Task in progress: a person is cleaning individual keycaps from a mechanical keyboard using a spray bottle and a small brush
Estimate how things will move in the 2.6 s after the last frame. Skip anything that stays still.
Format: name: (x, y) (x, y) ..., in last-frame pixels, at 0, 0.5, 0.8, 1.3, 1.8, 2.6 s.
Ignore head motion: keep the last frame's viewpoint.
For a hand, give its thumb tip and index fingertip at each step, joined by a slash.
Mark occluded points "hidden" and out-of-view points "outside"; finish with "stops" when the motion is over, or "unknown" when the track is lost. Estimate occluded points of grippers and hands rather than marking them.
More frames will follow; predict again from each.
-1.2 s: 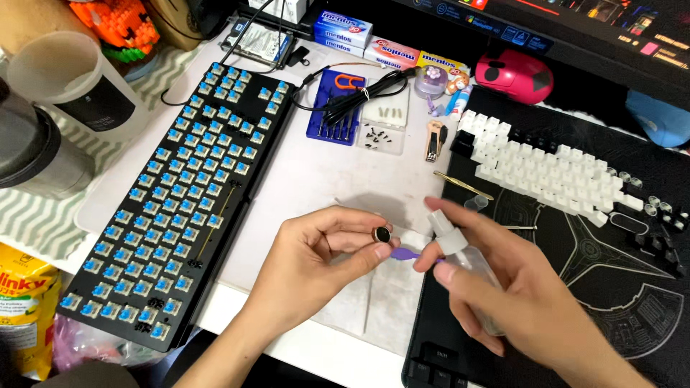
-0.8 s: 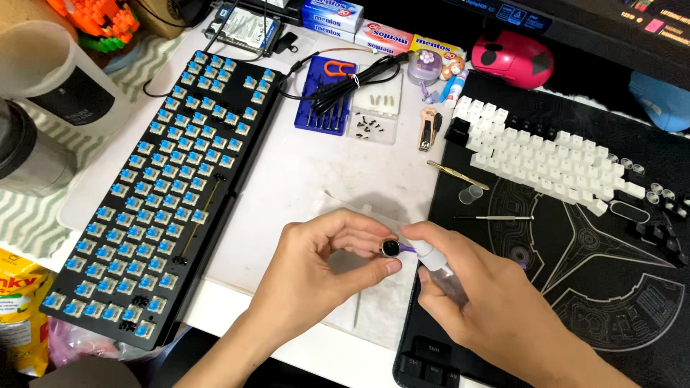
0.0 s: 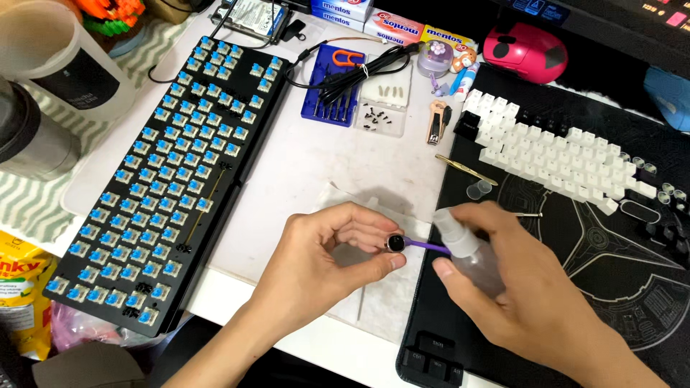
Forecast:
round black keycap with silver rim: (396, 242) (403, 251) (400, 250) (397, 250) (385, 231) hidden
small clear spray bottle: (474, 262) (454, 284) (483, 249) (538, 251) (587, 254) (587, 254)
purple toothbrush: (440, 249) (440, 249) (440, 249) (440, 249) (450, 225) (439, 251)
left hand: (402, 263)/(396, 235) (411, 272)/(406, 242) (406, 270)/(403, 241) (407, 269)/(402, 247) (393, 252)/(381, 229) (390, 269)/(392, 210)
right hand: (440, 272)/(444, 216) (437, 296)/(410, 243) (459, 274)/(452, 210) (505, 270)/(507, 230) (464, 246)/(459, 234) (457, 258)/(452, 245)

